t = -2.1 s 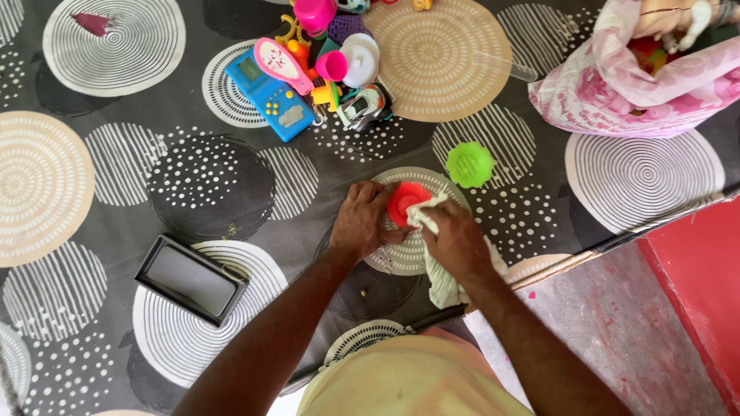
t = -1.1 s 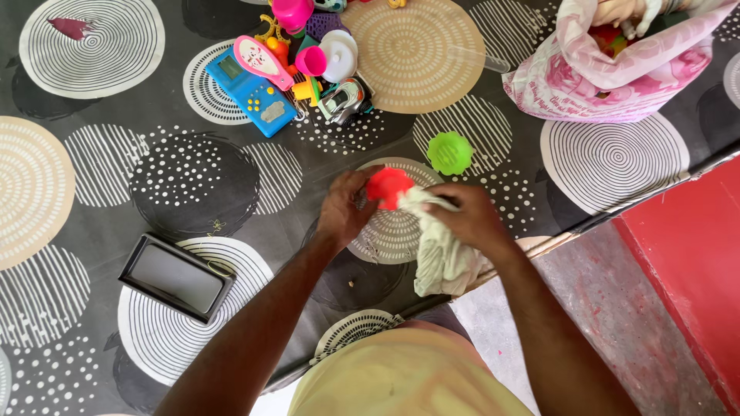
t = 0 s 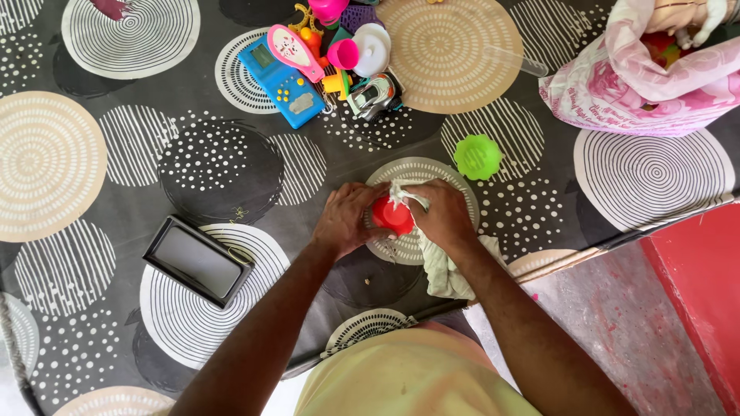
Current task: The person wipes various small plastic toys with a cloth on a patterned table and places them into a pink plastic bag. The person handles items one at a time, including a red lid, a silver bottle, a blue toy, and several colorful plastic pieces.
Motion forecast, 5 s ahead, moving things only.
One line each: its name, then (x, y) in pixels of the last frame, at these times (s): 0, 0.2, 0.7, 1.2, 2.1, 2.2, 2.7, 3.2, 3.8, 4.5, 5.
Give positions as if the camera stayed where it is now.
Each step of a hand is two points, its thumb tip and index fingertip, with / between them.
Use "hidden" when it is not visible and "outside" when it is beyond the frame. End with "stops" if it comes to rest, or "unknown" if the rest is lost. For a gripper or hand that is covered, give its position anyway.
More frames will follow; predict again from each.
red plastic toy bowl: (393, 214) (392, 211) (393, 208) (399, 215) (396, 202) (395, 202) (392, 204) (397, 203) (411, 207) (418, 205) (405, 214)
white cloth: (446, 263) (446, 266) (439, 273) (458, 253) (457, 248) (456, 246) (444, 261) (470, 275) (457, 246) (441, 271) (438, 276)
left hand: (391, 240)/(388, 183) (390, 237)/(388, 188) (383, 234)/(388, 189) (382, 240)/(401, 196) (412, 240)/(389, 175) (407, 240)/(394, 171) (380, 223)/(385, 187) (380, 227)/(386, 188) (393, 238)/(416, 184) (405, 227)/(400, 200) (401, 231)/(392, 199)
right hand: (407, 202)/(405, 188) (417, 215)/(414, 199) (408, 242)/(403, 228) (473, 213)/(468, 204) (455, 201)/(456, 183) (448, 193)/(447, 178) (413, 195)/(408, 183) (398, 235)/(395, 224) (458, 185)/(459, 173) (434, 222)/(436, 210) (405, 210)/(405, 196)

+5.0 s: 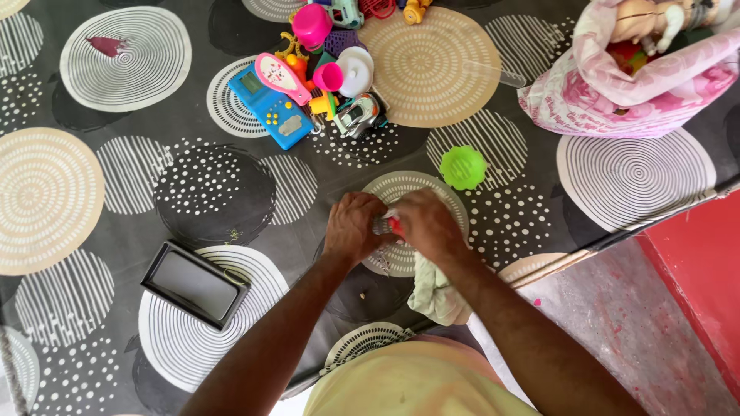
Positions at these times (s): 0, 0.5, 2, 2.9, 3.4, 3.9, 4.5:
red plastic toy bowl: (397, 226) (412, 214) (485, 161) outside outside hidden hidden
green plastic toy bowl: (462, 168) (462, 168) (511, 131) outside outside outside hidden
white cloth: (436, 287) (454, 272) stops
pink floral plastic bag: (631, 72) (631, 72) (631, 72) (613, 79) (624, 68) (620, 73) (618, 71)
left hand: (394, 244)/(383, 213) (396, 237)/(390, 195) (478, 151)/(467, 167) outside outside outside outside
right hand: (396, 223)/(395, 209) (480, 221)/(474, 206) (498, 156)/(491, 160) outside outside (662, 11)/outside (636, 28)/(624, 17)

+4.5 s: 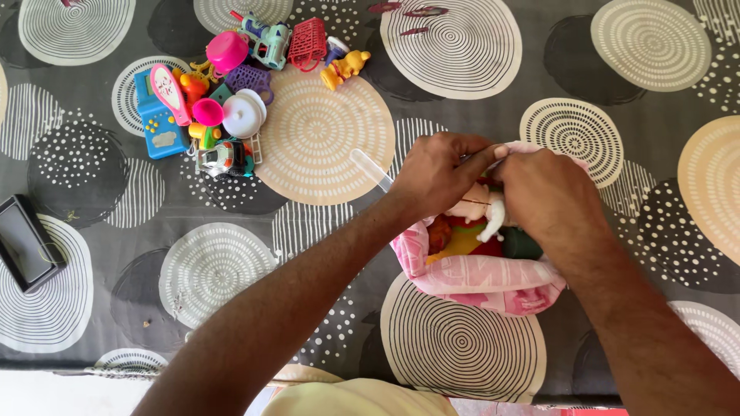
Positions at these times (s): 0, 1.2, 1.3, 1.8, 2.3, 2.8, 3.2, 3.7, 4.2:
white cloth: (286, 334) (286, 334) (286, 334) (286, 334) (264, 348) (308, 309) (319, 307) (306, 305) (282, 294)
silver toy car: (224, 158) (224, 158) (224, 158) (224, 158) (217, 168) (207, 174) (227, 245) (234, 261) hidden
pink floral plastic bag: (483, 237) (467, 240) stops
left hand: (504, 152)/(496, 156) (356, 151)/(372, 154) (318, 164)/(333, 165) (206, 189)/(184, 158) (203, 189)/(193, 154) (206, 200)/(178, 157) (209, 269)/(211, 231) (225, 291)/(210, 250) (219, 291)/(214, 255)
right hand: (497, 205)/(498, 185) (479, 174)/(491, 151) (448, 175)/(457, 154) (195, 262)/(212, 236) (193, 342)/(199, 322) (240, 287)/(276, 259) (287, 297)/(291, 282) (267, 305)/(278, 272) (224, 259)/(230, 235)

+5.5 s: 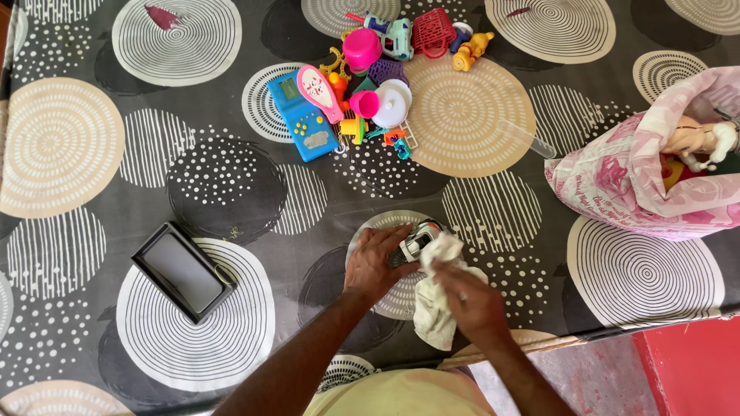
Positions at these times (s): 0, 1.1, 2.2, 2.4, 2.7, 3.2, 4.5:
white cloth: (439, 291) (450, 299) (442, 307) (453, 287) (432, 281) (445, 294) (435, 253)
left hand: (417, 270)/(408, 225) (390, 270)/(446, 233) (419, 276)/(427, 219) (425, 261)/(399, 209) (420, 263)/(405, 217) (428, 277)/(393, 219) (402, 284)/(420, 213)
right hand: (442, 279)/(436, 263) (463, 291)/(466, 257) (451, 295)/(449, 272) (472, 266)/(478, 243) (426, 265)/(443, 233) (464, 291)/(465, 267) (427, 273)/(435, 239)

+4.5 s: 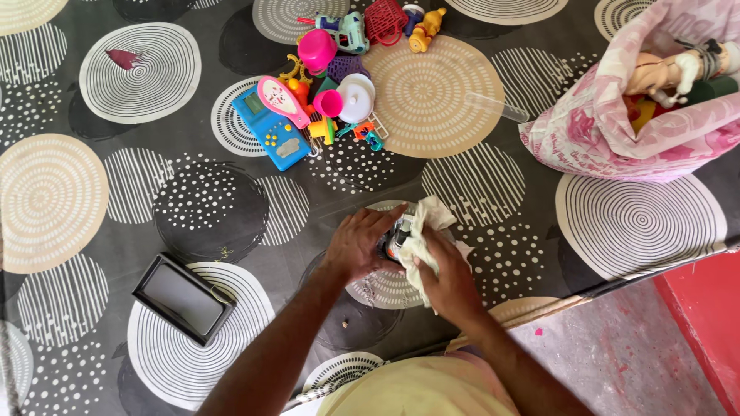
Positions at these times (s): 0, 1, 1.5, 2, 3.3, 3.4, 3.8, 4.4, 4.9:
white cloth: (424, 240) (419, 253) (420, 233) (437, 273) (441, 282) stops
silver toy car: (398, 237) (394, 234) (393, 232) (399, 223) outside (671, 85) (660, 93) (647, 124) (657, 121)
pink floral plastic bag: (638, 98) (638, 98) (638, 98) (638, 98) (636, 102) (634, 103) (625, 107) (611, 101) (605, 110)
left hand: (396, 277)/(402, 203) (388, 254)/(407, 204) (397, 251)/(397, 210) (390, 248)/(385, 198) (637, 114)/(586, 119) (629, 116)/(588, 126) (635, 113)/(607, 117) (647, 102)/(623, 111) (637, 104)/(608, 111)
right hand: (419, 262)/(421, 226) (413, 268)/(416, 231) (420, 254)/(412, 218) (426, 300)/(409, 272) outside (737, 97)/outside (710, 108)/(728, 50) (686, 129)/(669, 99) (687, 120)/(667, 91)

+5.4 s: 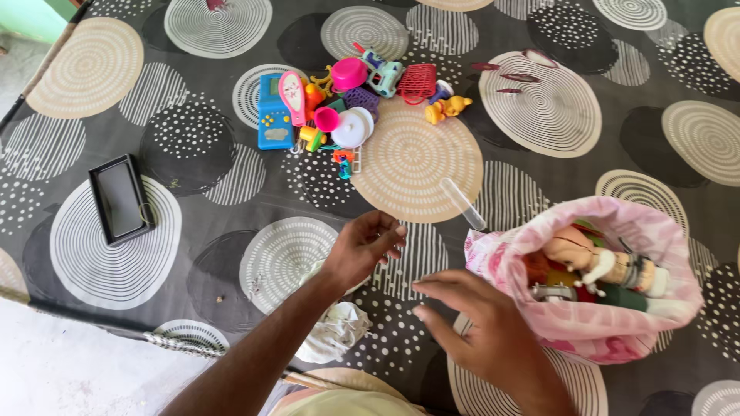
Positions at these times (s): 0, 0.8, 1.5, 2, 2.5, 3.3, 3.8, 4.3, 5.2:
slim clear plastic case: (462, 203) (421, 211) (447, 277) (370, 267) (271, 234) (112, 201) stops
blue handheld game toy: (274, 112) (274, 112) (274, 112) (274, 112) (274, 112) (274, 112) (274, 112) (272, 109) (267, 211)
left hand: (402, 231)/(398, 235) (344, 218)/(344, 228) (426, 306)/(431, 295) (343, 264)/(365, 289) (229, 233)/(256, 255) (144, 188)/(166, 202) (265, 152)/(265, 151) (287, 143)/(260, 89) (227, 243)/(232, 180)
right hand: (424, 317)/(420, 289) (416, 220)/(424, 207) (454, 260)/(438, 258) (389, 263)/(381, 258) (300, 253)/(291, 252) (248, 222)/(244, 223) (311, 233)/(309, 230) (307, 239)/(310, 232) (284, 271)/(304, 251)

